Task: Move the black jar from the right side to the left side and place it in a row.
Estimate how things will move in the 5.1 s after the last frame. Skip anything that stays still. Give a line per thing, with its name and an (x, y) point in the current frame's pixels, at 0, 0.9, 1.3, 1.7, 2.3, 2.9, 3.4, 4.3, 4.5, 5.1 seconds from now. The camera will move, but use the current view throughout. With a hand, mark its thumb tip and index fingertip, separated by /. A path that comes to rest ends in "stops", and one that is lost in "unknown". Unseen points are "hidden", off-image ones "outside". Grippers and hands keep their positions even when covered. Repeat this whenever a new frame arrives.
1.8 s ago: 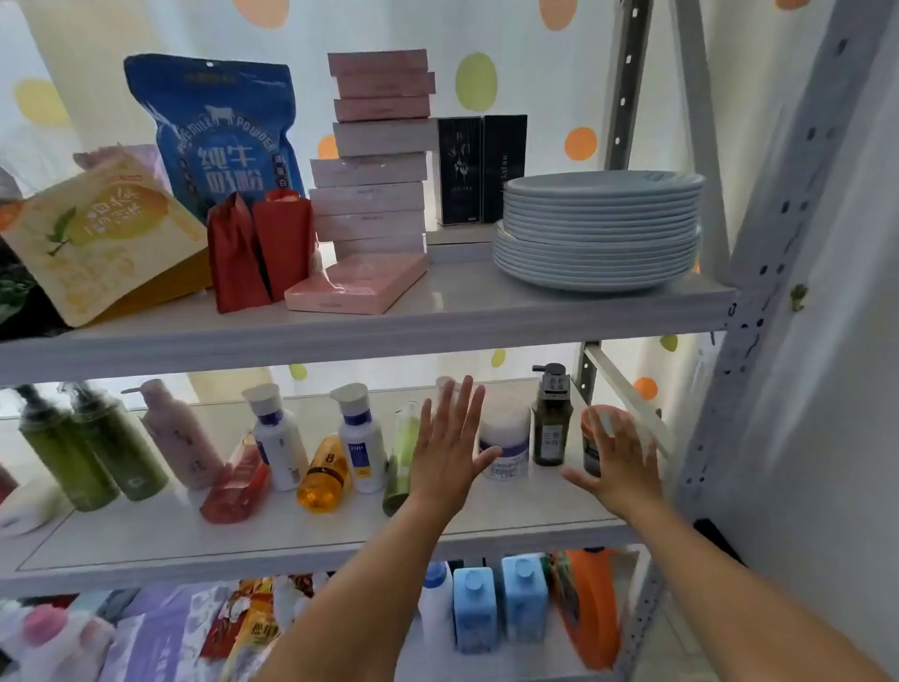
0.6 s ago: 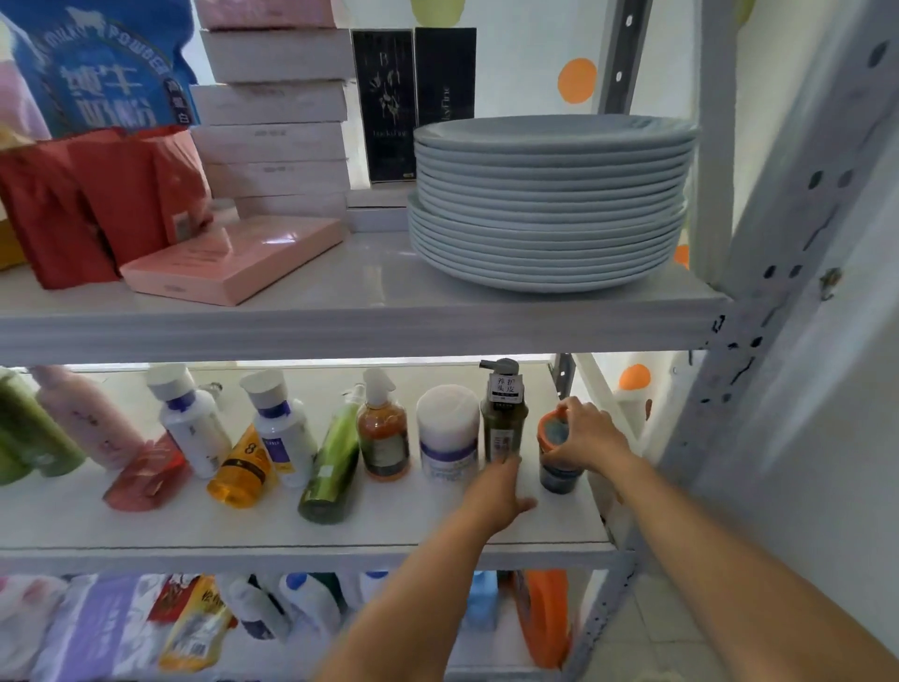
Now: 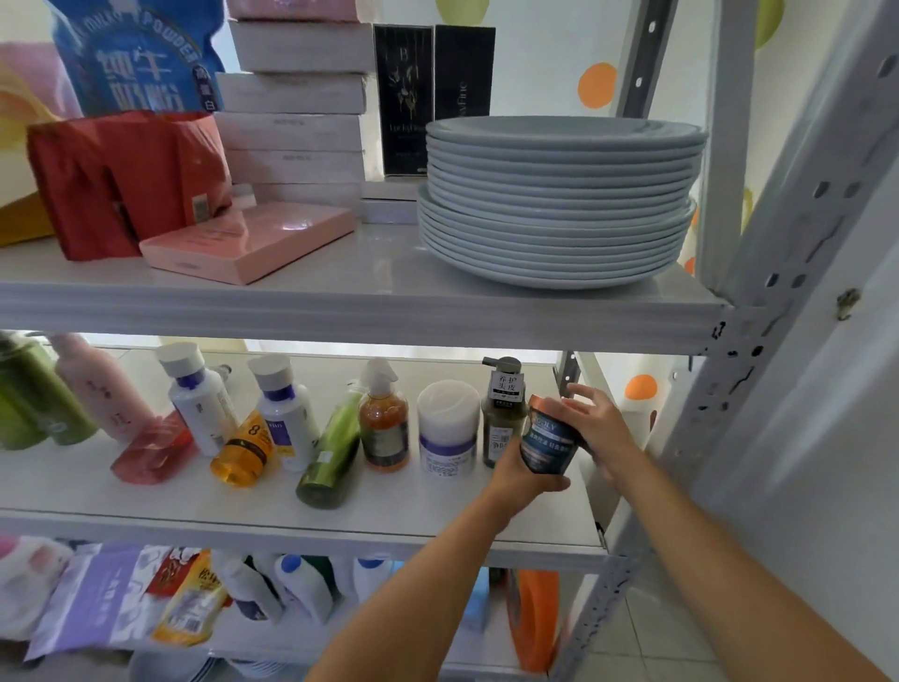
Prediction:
black jar with orange lid: (551, 436) (285, 466) (104, 466) outside outside outside outside outside outside outside
left hand: (568, 489)/(545, 443) (288, 508)/(309, 473) (99, 508)/(137, 482) outside outside outside outside outside outside outside
right hand: (534, 400)/(564, 385) (295, 432)/(291, 426) (91, 426)/(129, 422) outside outside outside outside outside outside outside

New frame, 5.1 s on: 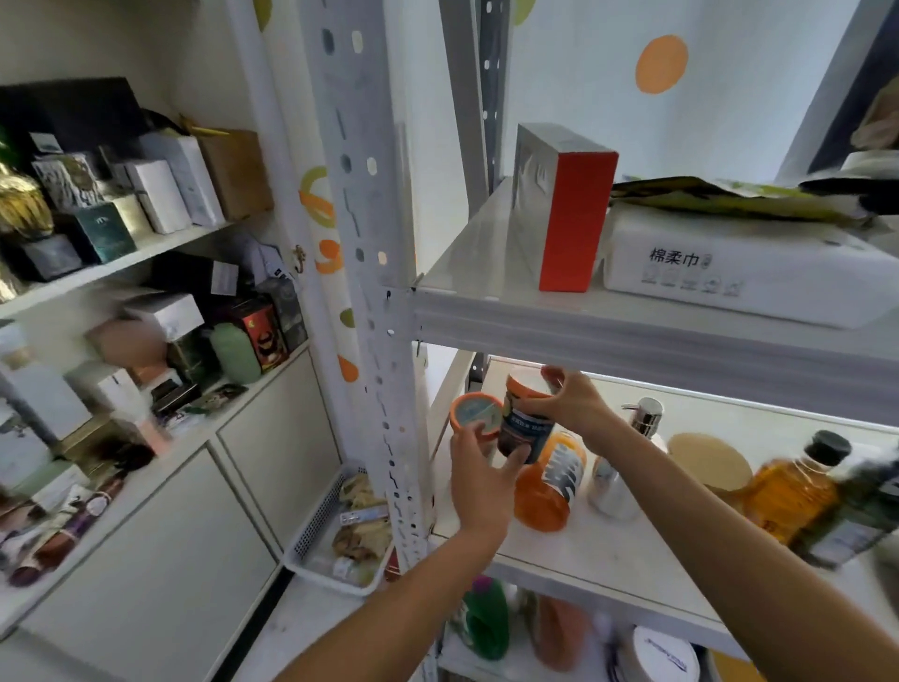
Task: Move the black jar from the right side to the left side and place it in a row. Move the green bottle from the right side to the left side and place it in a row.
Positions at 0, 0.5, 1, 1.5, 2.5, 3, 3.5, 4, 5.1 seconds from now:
black jar with orange lid: (527, 419) (532, 411) (527, 426) (528, 429) (543, 438) (543, 438) (543, 438) (543, 438) hidden
orange pump bottle with label: (549, 482) (564, 481) (570, 487) (575, 491) (590, 484) (590, 484) (590, 484) (590, 484) hidden
left hand: (526, 441)/(486, 420) (554, 466)/(539, 471) (559, 466)/(553, 466) (566, 468)/(561, 466) (540, 470)/(529, 432) (582, 611)/(555, 476) outside outside unknown
right hand: (514, 402)/(537, 369) (517, 402)/(545, 365) (515, 433)/(543, 391) (521, 447)/(535, 398) (532, 453)/(566, 395) (571, 625)/(604, 499) outside outside unknown

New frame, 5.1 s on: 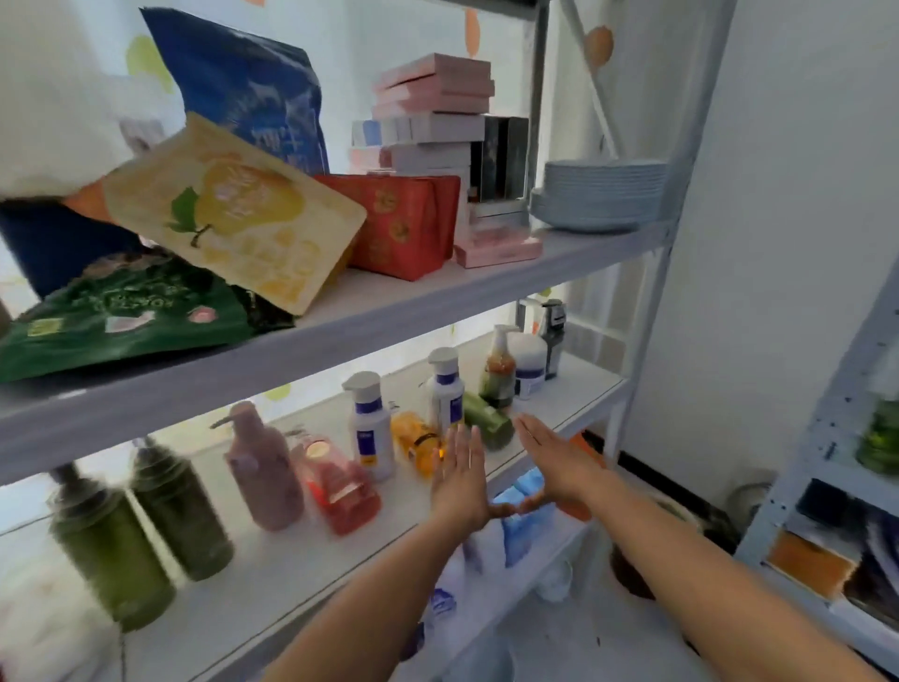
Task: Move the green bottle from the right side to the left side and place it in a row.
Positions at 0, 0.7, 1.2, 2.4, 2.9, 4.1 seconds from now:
dark green pump bottle with white label: (552, 339) (552, 339) (552, 339) (560, 357) (450, 480) outside
left hand: (516, 500)/(470, 421) (575, 409)/(538, 361) (588, 394)/(550, 354) (590, 384)/(565, 376) (498, 517)/(473, 499) outside
right hand: (510, 500)/(518, 406) (567, 399)/(559, 339) (577, 362)/(565, 325) (567, 329)/(560, 319) (475, 474)/(434, 438) outside

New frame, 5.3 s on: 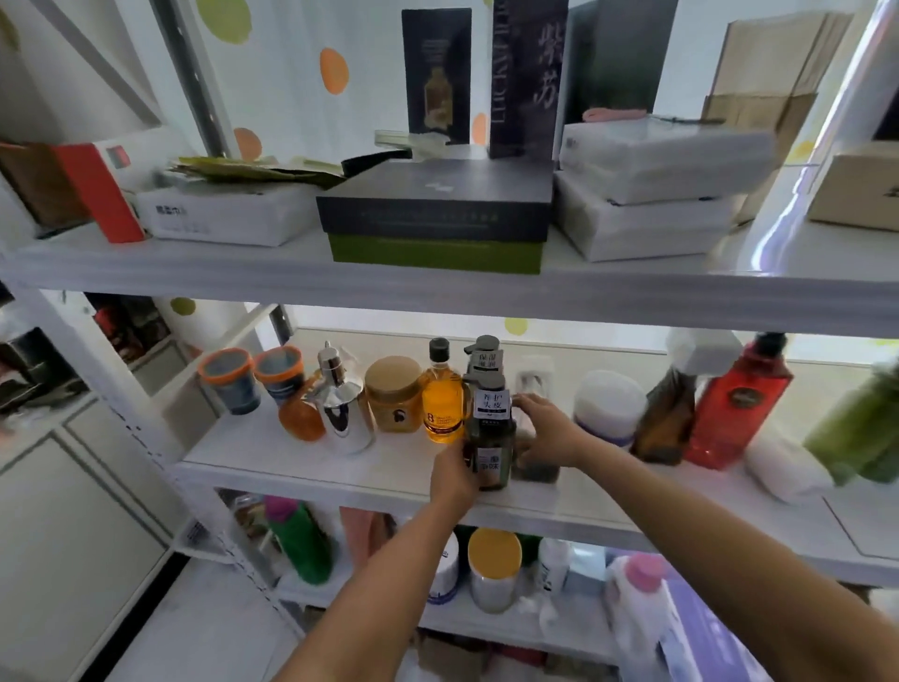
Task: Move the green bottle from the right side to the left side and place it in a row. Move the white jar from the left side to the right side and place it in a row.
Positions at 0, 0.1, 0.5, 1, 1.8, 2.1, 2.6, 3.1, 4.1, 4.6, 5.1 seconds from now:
dark green pump bottle with white label: (489, 435) (489, 433) (490, 432) (501, 433) (523, 429) (526, 421) (529, 404) stops
clear bottle of brown liquid: (535, 439) (534, 438) (536, 435) (547, 435) (567, 437) stops
left hand: (489, 462)/(481, 446) (492, 464)/(481, 446) (490, 458)/(482, 442) (496, 467)/(492, 447) (521, 463)/(515, 449) (525, 453)/(523, 441) (516, 440)/(515, 442) (529, 452)/(505, 449) outside outside outside
right hand: (512, 461)/(505, 399) (532, 471)/(516, 411) (525, 471)/(508, 421) (540, 473)/(518, 419) (543, 477)/(535, 412) (521, 443)/(530, 401) (522, 425)/(535, 385) (521, 440)/(541, 379) outside outside outside

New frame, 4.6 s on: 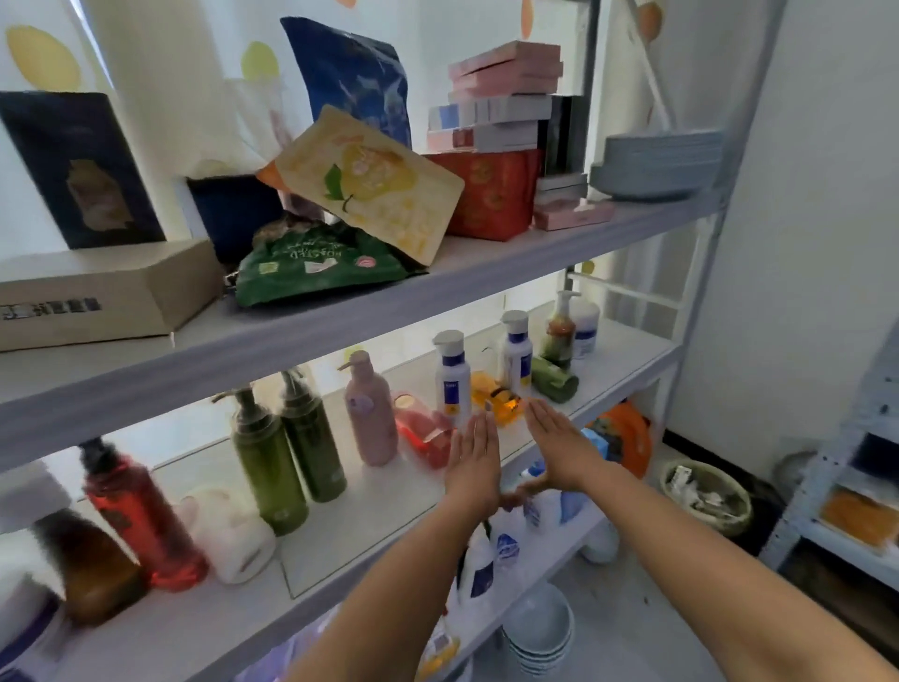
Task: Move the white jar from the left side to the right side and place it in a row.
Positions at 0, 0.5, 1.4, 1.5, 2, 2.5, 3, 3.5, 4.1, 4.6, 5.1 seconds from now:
white jar with purple band: (20, 633) (20, 633) (20, 633) (20, 633) (20, 633) (20, 633) (20, 633) (20, 633) (11, 630) (18, 646) (102, 673)
left hand: (528, 490)/(487, 409) (593, 410)/(560, 350) (608, 362)/(580, 321) (616, 362)/(580, 321) (624, 377)/(584, 343) (569, 442)/(522, 387) (364, 590)/(287, 515) outside (3, 657)/outside outside outside/(57, 626)
right hand: (509, 483)/(528, 394) (583, 403)/(590, 338) (607, 352)/(593, 298) (609, 349)/(592, 297) (634, 387)/(596, 346) (577, 442)/(538, 369) (346, 600)/(301, 485) outside outside/(4, 566) outside/(14, 617) outside/(121, 666)

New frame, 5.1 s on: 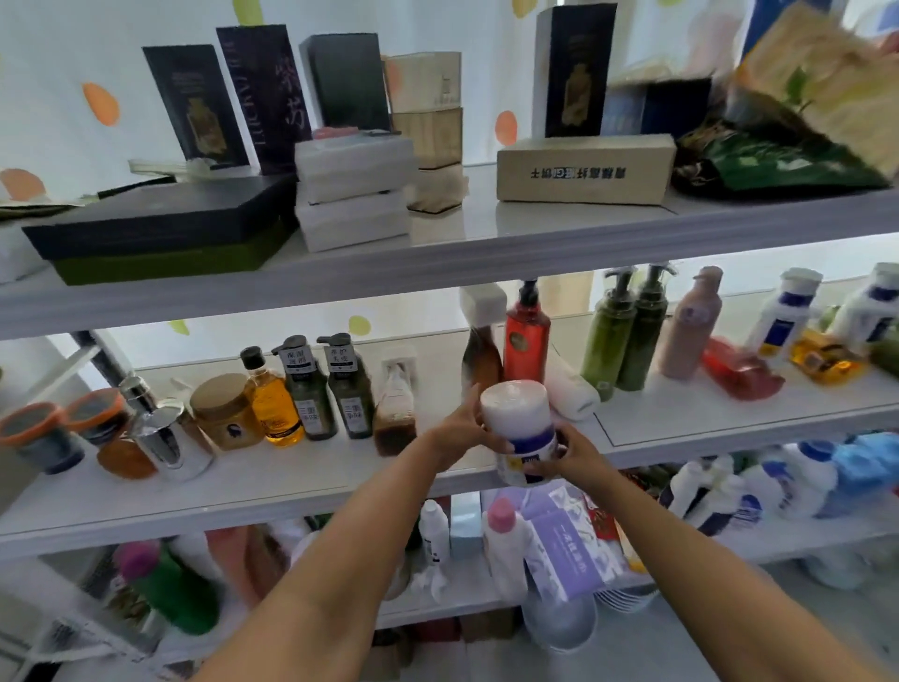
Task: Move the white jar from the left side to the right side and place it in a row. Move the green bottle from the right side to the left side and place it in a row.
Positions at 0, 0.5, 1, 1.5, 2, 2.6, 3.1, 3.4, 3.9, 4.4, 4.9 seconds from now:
white jar with purple band: (520, 429) (883, 401) outside outside outside stops
left hand: (515, 457)/(504, 390) outside/(845, 372) outside outside outside outside outside outside/(881, 328) outside/(898, 332) outside outside/(878, 347)
right hand: (521, 469)/(533, 430) (896, 451)/outside outside outside outside outside outside outside outside outside outside

